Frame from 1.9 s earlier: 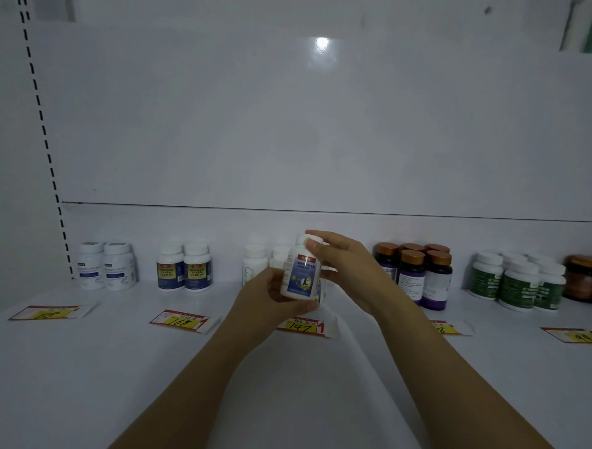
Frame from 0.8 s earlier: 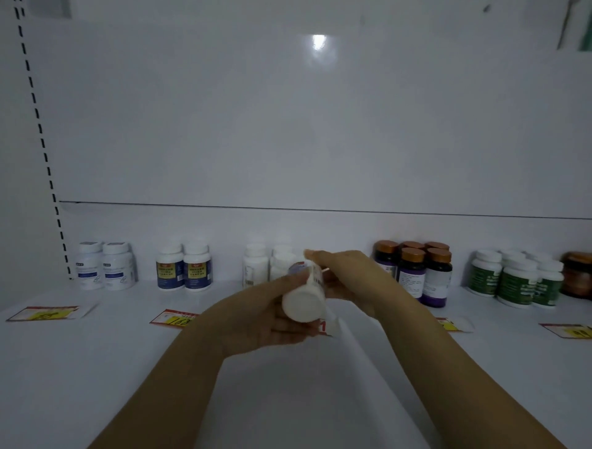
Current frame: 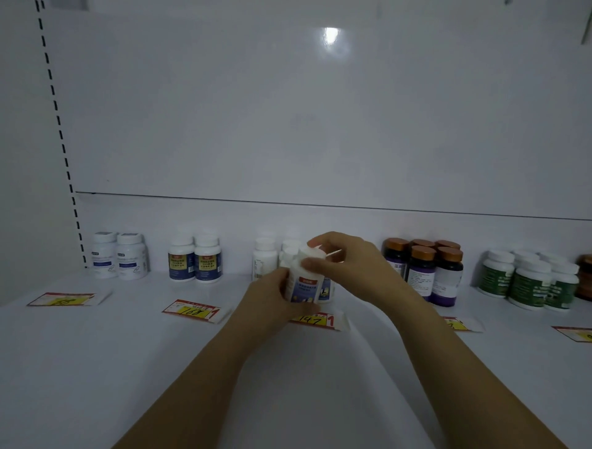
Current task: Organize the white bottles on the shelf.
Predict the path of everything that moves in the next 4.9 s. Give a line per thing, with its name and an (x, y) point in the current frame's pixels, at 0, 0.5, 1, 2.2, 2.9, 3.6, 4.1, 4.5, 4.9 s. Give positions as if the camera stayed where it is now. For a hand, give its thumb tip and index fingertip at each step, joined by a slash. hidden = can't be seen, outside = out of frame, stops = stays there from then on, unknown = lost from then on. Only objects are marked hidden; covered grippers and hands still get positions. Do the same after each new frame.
white bottle with blue and red label: (305, 277) (326, 210) (316, 252) (337, 251) stops
dark purple bottle with orange cap: (421, 273) (421, 273) (421, 273) (443, 280) (458, 264) (466, 259) (466, 261) (462, 267) (455, 272)
left hand: (321, 306)/(310, 279) (324, 332)/(279, 291) (325, 333)/(280, 292) (410, 320)/(383, 297) (454, 292)/(427, 269) (466, 291)/(457, 280) (465, 294)/(450, 273) (457, 299)/(448, 279) (454, 301)/(437, 277)
right hand: (303, 257)/(305, 242) (321, 195)/(325, 180) (313, 237)/(318, 242) (421, 249)/(418, 246) (440, 225)/(438, 221) (455, 230)/(432, 229) (457, 230)/(436, 226) (454, 236)/(443, 232) (441, 240)/(428, 233)

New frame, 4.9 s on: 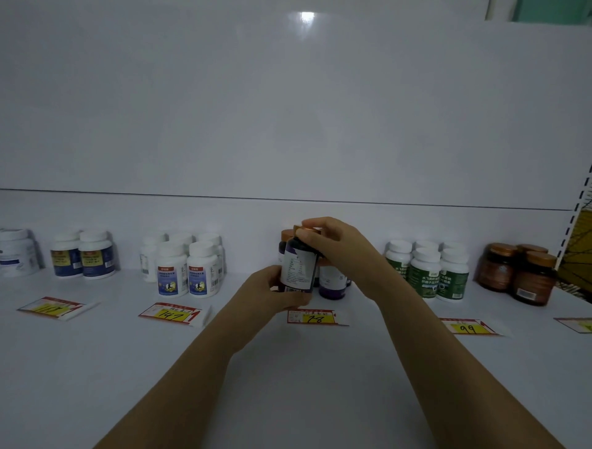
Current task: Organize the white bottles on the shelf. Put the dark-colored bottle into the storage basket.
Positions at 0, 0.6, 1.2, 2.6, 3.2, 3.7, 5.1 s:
dark purple bottle with orange cap: (301, 263) (320, 258) (233, 250) outside outside outside outside
left hand: (310, 293)/(303, 268) (299, 313)/(275, 282) (218, 313)/(195, 303) unknown
right hand: (300, 230)/(301, 223) (302, 230)/(309, 219) (212, 217)/(220, 209) unknown

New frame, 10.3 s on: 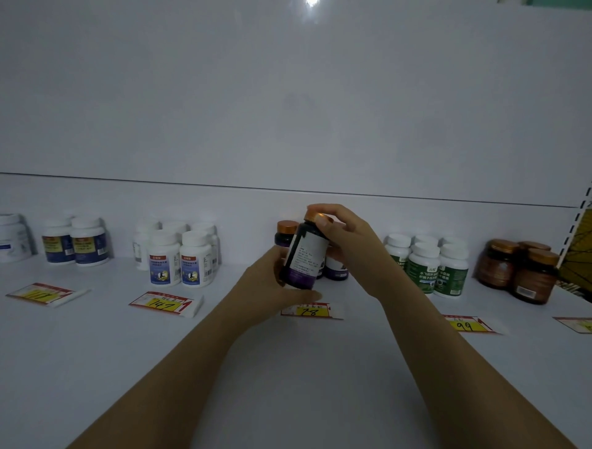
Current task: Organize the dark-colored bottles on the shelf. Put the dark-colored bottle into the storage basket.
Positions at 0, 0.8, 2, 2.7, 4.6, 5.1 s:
dark purple bottle with orange cap: (306, 252) (319, 257) (129, 254) outside outside outside
left hand: (324, 293)/(305, 255) (315, 302)/(297, 260) (142, 292)/(128, 279) unknown
right hand: (318, 217)/(308, 210) (307, 228)/(308, 215) (143, 219)/(164, 210) unknown

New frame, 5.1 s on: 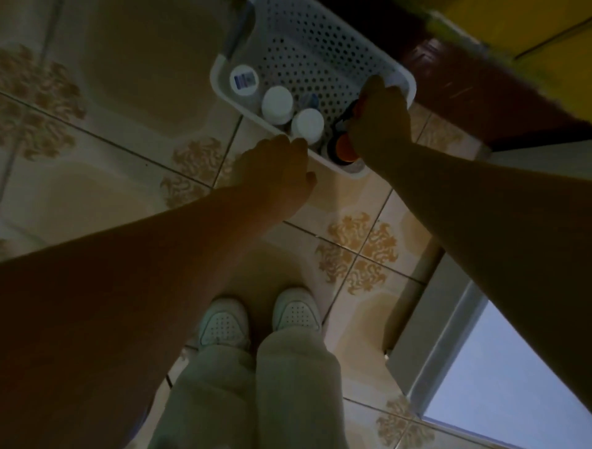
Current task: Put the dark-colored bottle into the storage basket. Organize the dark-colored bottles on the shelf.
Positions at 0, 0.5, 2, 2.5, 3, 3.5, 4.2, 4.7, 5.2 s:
dark purple bottle with orange cap: (352, 113) outside hidden hidden hidden hidden hidden hidden hidden

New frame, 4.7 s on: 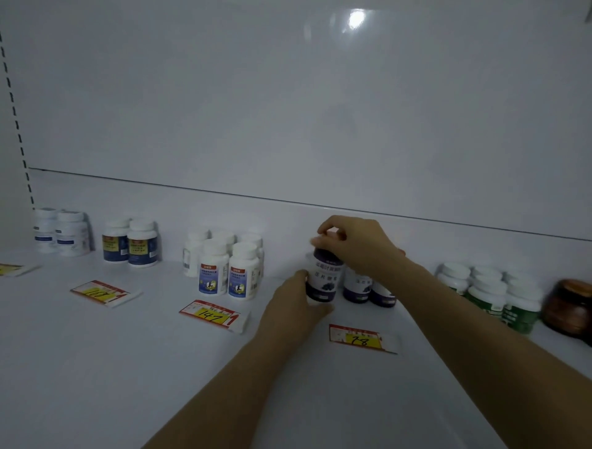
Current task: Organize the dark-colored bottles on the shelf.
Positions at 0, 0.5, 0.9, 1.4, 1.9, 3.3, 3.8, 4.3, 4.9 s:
dark purple bottle with orange cap: (325, 270) (350, 269) (349, 271) (342, 267) (336, 267) (326, 237) (338, 291) (336, 278) (333, 271)
left hand: (333, 301)/(313, 274) (358, 308)/(349, 285) (357, 309)/(334, 278) (351, 299)/(326, 266) (349, 296)/(320, 268) (329, 271)/(322, 233) (348, 276)/(348, 292) (339, 309)/(327, 277) (322, 315)/(314, 290)
right hand: (312, 235)/(317, 232) (354, 223)/(344, 237) (354, 236)/(354, 235) (354, 235)/(353, 230) (350, 240)/(348, 227) (315, 251)/(343, 196) (339, 256)/(336, 265) (334, 254)/(336, 241) (323, 251)/(335, 239)

